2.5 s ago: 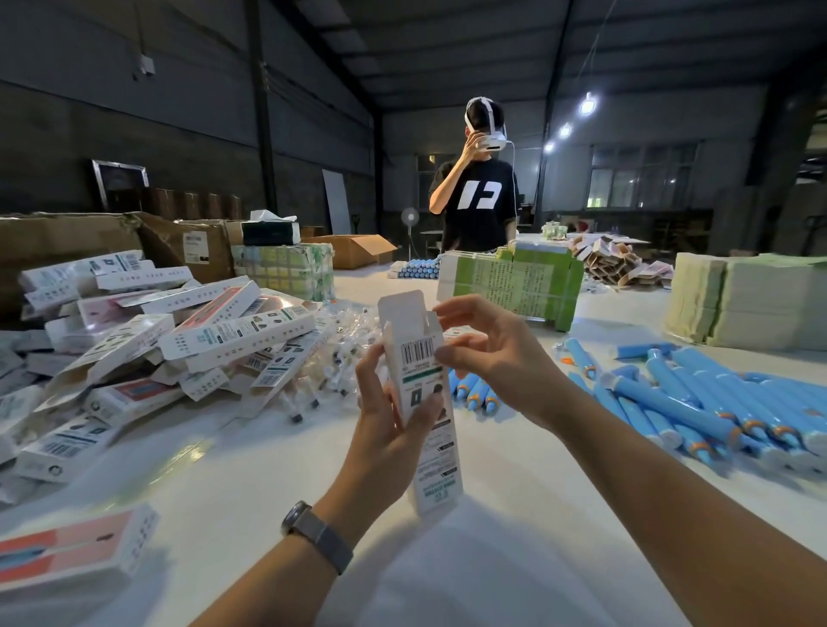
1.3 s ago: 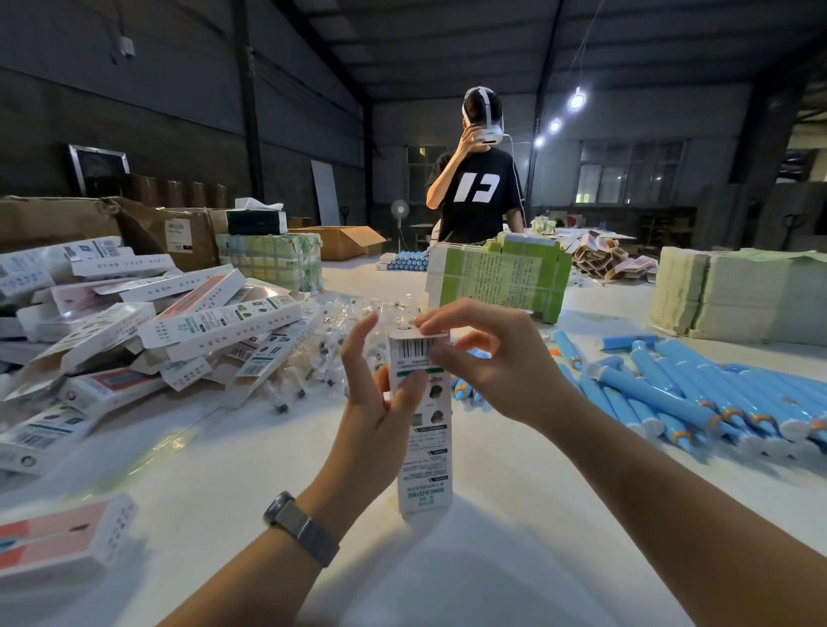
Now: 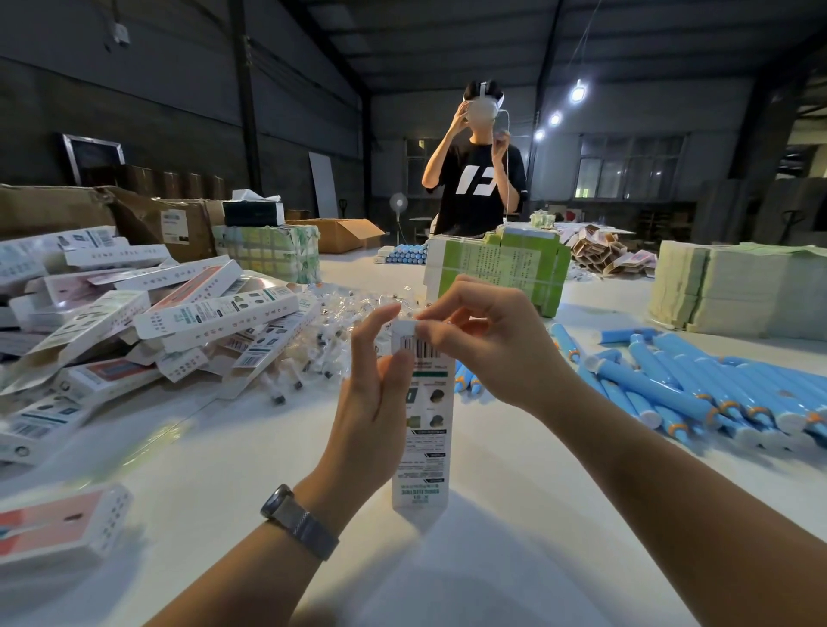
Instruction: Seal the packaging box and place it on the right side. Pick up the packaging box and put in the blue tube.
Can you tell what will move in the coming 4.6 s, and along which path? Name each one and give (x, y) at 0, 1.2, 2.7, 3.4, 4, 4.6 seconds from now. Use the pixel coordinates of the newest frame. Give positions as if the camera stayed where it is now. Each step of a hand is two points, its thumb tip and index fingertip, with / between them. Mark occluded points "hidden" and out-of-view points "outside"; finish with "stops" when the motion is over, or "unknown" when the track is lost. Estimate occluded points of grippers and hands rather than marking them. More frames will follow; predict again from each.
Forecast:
white and pink toothbrush box: (423, 414) (424, 422) (451, 419) (785, 411) outside outside
left hand: (409, 350)/(409, 309) (404, 349)/(418, 335) (410, 347)/(413, 331) unknown
right hand: (418, 324)/(417, 326) (441, 328)/(423, 329) (437, 336)/(414, 323) (589, 298)/(591, 279) outside (642, 345)/(637, 351)

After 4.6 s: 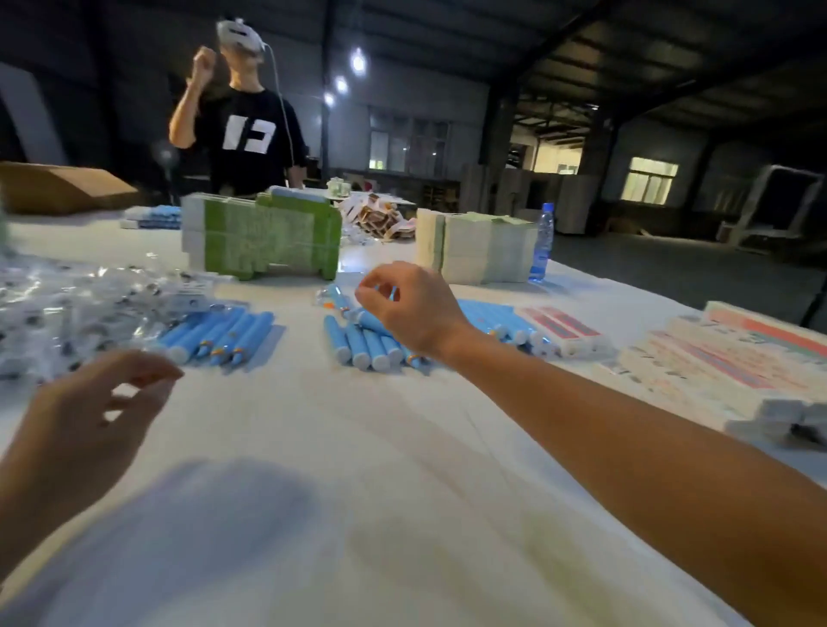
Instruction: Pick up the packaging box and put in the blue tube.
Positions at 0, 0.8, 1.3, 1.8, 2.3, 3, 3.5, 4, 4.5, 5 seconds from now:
white and pink toothbrush box: hidden outside outside (95, 372) (143, 382) (119, 392) (113, 376) (134, 377) (126, 374) (102, 375)
blue tube-shaped toothbrush handle: (393, 332) (393, 332) (393, 332) (393, 332) (393, 332) (296, 265) (194, 212) (165, 173) (111, 234) (64, 265)
left hand: (171, 372)/(173, 365) outside outside (77, 295)/(10, 210) (185, 372)/(144, 292) (165, 349)/(149, 325) (159, 359)/(134, 307) (169, 368)/(149, 314) (165, 357)/(154, 307) (144, 354)/(134, 314)
right hand: (359, 291)/(359, 298) (81, 316)/(50, 317) (91, 329)/(86, 277) (65, 329)/(78, 284) (258, 269)/(271, 269) (302, 251)/(283, 238) (188, 204)/(176, 228) (154, 167)/(169, 211) (111, 239)/(141, 117) (99, 236)/(84, 212)

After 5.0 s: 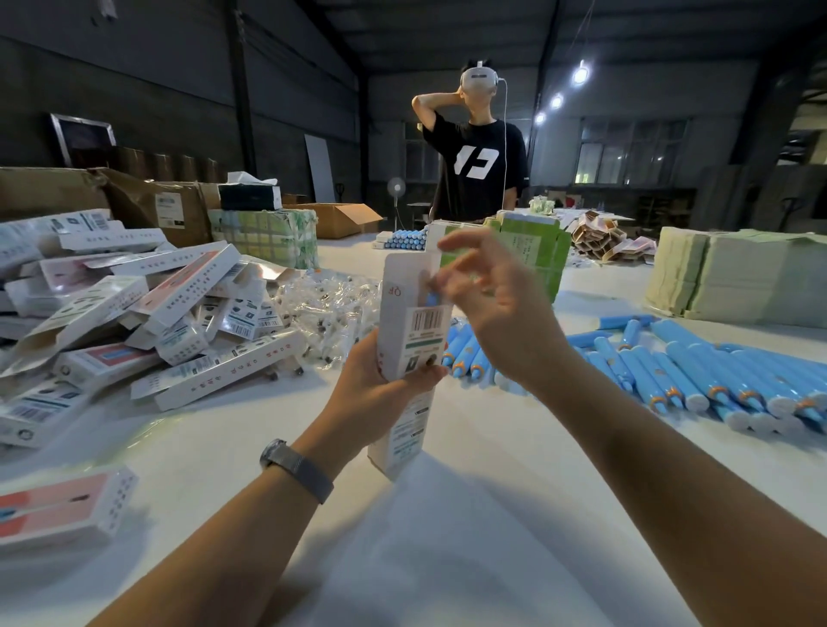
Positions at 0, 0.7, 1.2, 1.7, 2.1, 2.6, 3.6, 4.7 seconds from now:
white and pink toothbrush box: (407, 378) (316, 333) (374, 332) (412, 346) (401, 354) (421, 385) (429, 384) (427, 389)
brush head in clear wrapper: hidden hidden (456, 243) (434, 261) hidden hidden hidden hidden
left hand: (442, 367)/(436, 332) (333, 331)/(300, 289) (415, 335)/(386, 299) (443, 361)/(427, 312) (435, 360)/(414, 320) (450, 346)/(437, 315) (414, 329)/(425, 302) (413, 326)/(422, 304)
right hand: (438, 269)/(432, 250) (347, 372)/(337, 366) (451, 223)/(466, 193) (431, 264)/(437, 237) (422, 302)/(402, 287) (445, 303)/(446, 255) (437, 306)/(447, 287) (431, 298)/(441, 283)

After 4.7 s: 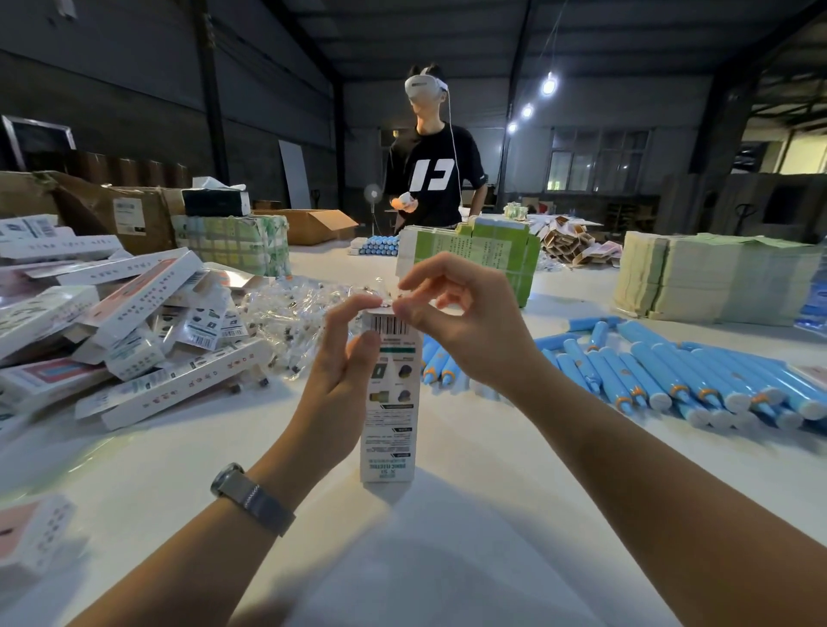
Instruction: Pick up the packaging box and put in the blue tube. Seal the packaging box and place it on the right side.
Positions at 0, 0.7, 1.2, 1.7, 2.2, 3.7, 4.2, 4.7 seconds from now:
white and pink toothbrush box: (390, 398) (392, 399) (392, 394) (395, 395) (389, 398) hidden hidden outside
right hand: (393, 303)/(402, 288) (387, 315)/(388, 306) (392, 305)/(400, 308) (406, 304)/(420, 318) (397, 330)/(407, 321) unknown

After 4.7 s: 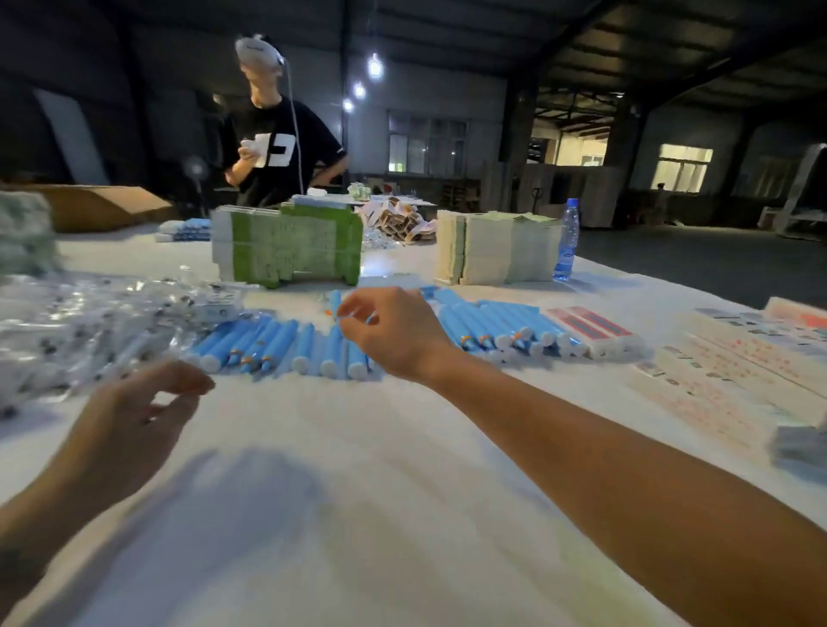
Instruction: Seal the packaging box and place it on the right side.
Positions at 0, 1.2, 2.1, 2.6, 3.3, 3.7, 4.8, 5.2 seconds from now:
white and pink toothbrush box: hidden (84, 315) (154, 344) (161, 374) (158, 391) (154, 390) (153, 388) (34, 362)
blue tube-shaped toothbrush handle: (331, 352) (331, 352) (331, 352) (321, 349) (308, 345) (244, 212) (137, 268) hidden

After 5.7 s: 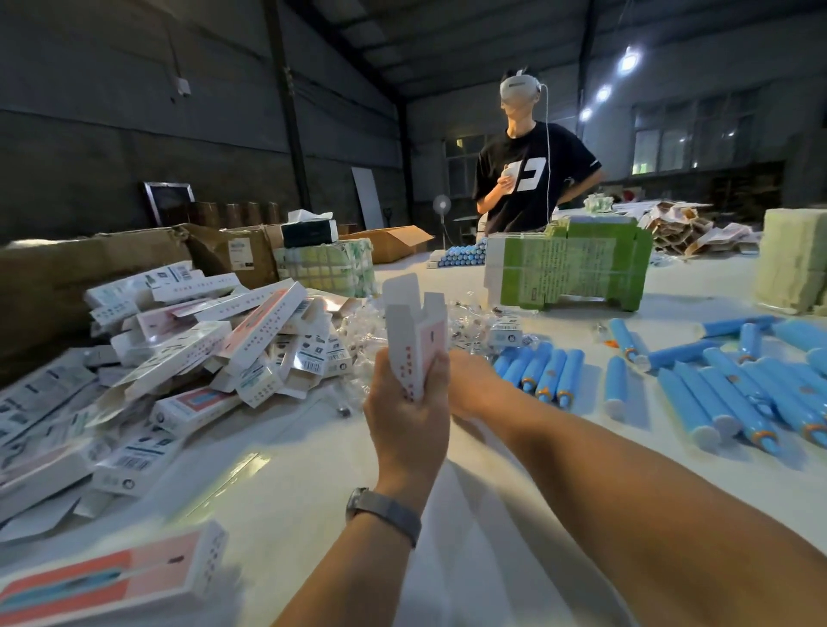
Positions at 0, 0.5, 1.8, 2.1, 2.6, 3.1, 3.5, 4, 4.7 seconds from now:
white and pink toothbrush box: (417, 356) (442, 362) (503, 405) (502, 405) (501, 411) (501, 417) (508, 420) (512, 425) (517, 423)
brush head in clear wrapper: hidden (481, 277) (508, 333) hidden hidden hidden hidden hidden hidden
left hand: (441, 350)/(424, 348) (465, 356)/(441, 340) (529, 373)/(496, 343) (529, 373)/(486, 352) (490, 359)/(461, 305) (492, 364)/(489, 327) (492, 360)/(468, 321) (492, 358)/(493, 336) (489, 350)/(489, 311)
right hand: (429, 373)/(427, 375) (480, 288)/(474, 261) (509, 323)/(494, 332) (519, 315)/(492, 294) (514, 332)/(522, 301) (513, 333)/(505, 322) (510, 332)/(510, 297) (500, 340)/(489, 325) (505, 322)/(496, 318)

